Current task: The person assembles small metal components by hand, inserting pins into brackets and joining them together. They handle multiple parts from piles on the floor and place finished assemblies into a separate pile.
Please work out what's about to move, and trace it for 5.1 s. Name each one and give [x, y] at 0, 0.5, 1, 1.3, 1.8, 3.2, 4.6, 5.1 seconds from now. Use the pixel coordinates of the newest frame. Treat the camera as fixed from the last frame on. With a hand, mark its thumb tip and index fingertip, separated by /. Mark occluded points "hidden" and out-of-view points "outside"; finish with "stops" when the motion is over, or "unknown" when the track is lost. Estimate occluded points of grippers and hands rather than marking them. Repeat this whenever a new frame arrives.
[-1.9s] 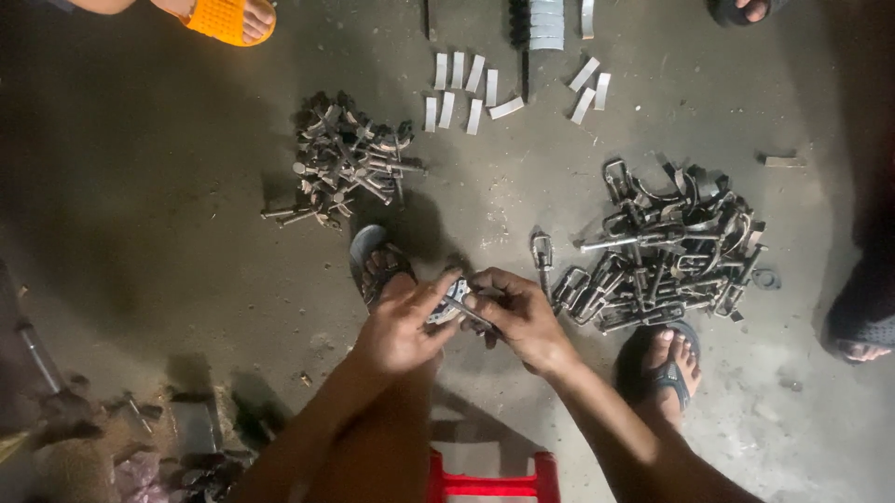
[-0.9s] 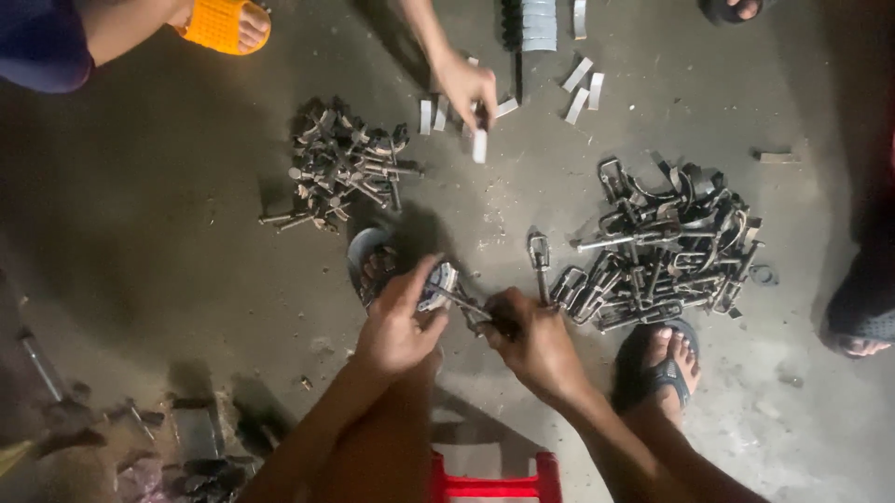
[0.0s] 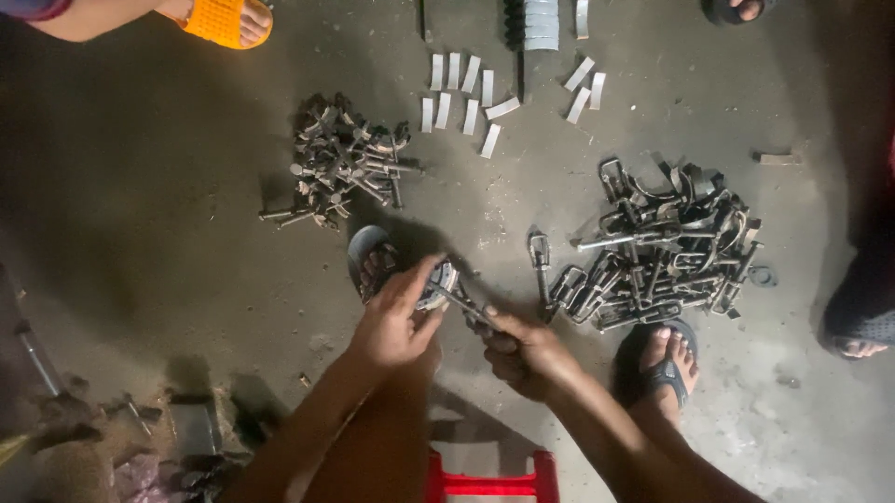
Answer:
metal screw clamp with loop frame: [482, 319] [470, 323] [468, 310] [456, 296] [453, 300] [457, 298] [476, 279] [497, 300]
curved metal bracket with pin: [436, 284] [450, 287] [435, 276] [421, 256] [414, 264] [407, 293] [417, 261] [454, 292]
left hand: [440, 311]/[436, 261] [443, 317]/[458, 262] [438, 306]/[438, 235] [436, 286]/[414, 200] [439, 276]/[421, 208] [434, 313]/[430, 283] [436, 283]/[406, 242] [458, 283]/[474, 261]
right hand: [489, 311]/[492, 334] [454, 337]/[473, 347] [450, 331]/[470, 337] [449, 306]/[461, 306] [450, 315]/[458, 317] [446, 319]/[458, 296] [506, 255]/[488, 278] [501, 244]/[510, 250]

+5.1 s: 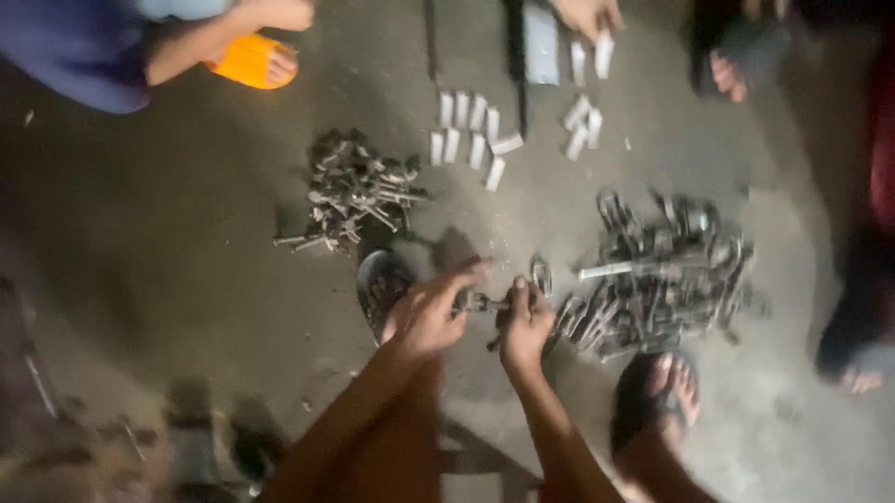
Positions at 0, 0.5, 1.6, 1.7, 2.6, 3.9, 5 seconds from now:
metal screw clamp with loop frame: [503, 306] [495, 308] [515, 329] [512, 309] [504, 253] [557, 295] [497, 350]
curved metal bracket with pin: [461, 299] [447, 271] [477, 271] [480, 269] [475, 273] [478, 271] [333, 182]
left hand: [465, 291]/[481, 268] [465, 267]/[468, 213] [469, 284]/[464, 288] [463, 286]/[455, 287] [448, 287]/[449, 275] [453, 278]/[449, 273] [337, 200]/[331, 208]
right hand: [507, 251]/[515, 258] [500, 301]/[498, 328] [494, 308]/[507, 308] [506, 294]/[512, 290] [490, 234]/[497, 236] [561, 286]/[561, 287] [504, 334]/[503, 337]

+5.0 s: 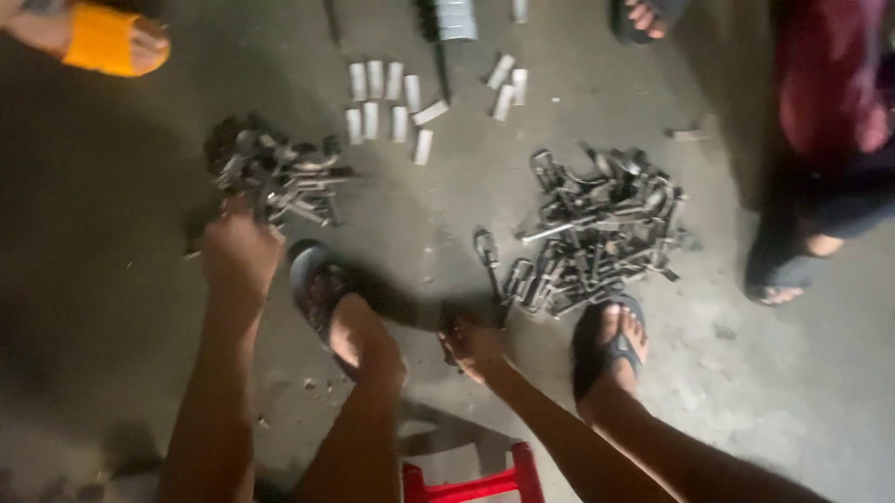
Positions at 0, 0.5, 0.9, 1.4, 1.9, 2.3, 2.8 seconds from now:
metal screw clamp with loop frame: [454, 347] [450, 327] stops
metal loop bracket with bolt: [545, 172] [545, 172] [549, 174] [577, 174] [666, 232] hidden hidden
left hand: [253, 220]/[247, 229] [412, 303]/[409, 297] [408, 302]/[405, 299] [405, 306]/[405, 295] [409, 307]/[411, 301] stops
right hand: [459, 329]/[459, 332] [472, 297]/[467, 287] [548, 209]/[552, 199] [563, 184]/[577, 179] [659, 225]/[657, 231] [646, 219]/[656, 214] [636, 236]/[642, 225]

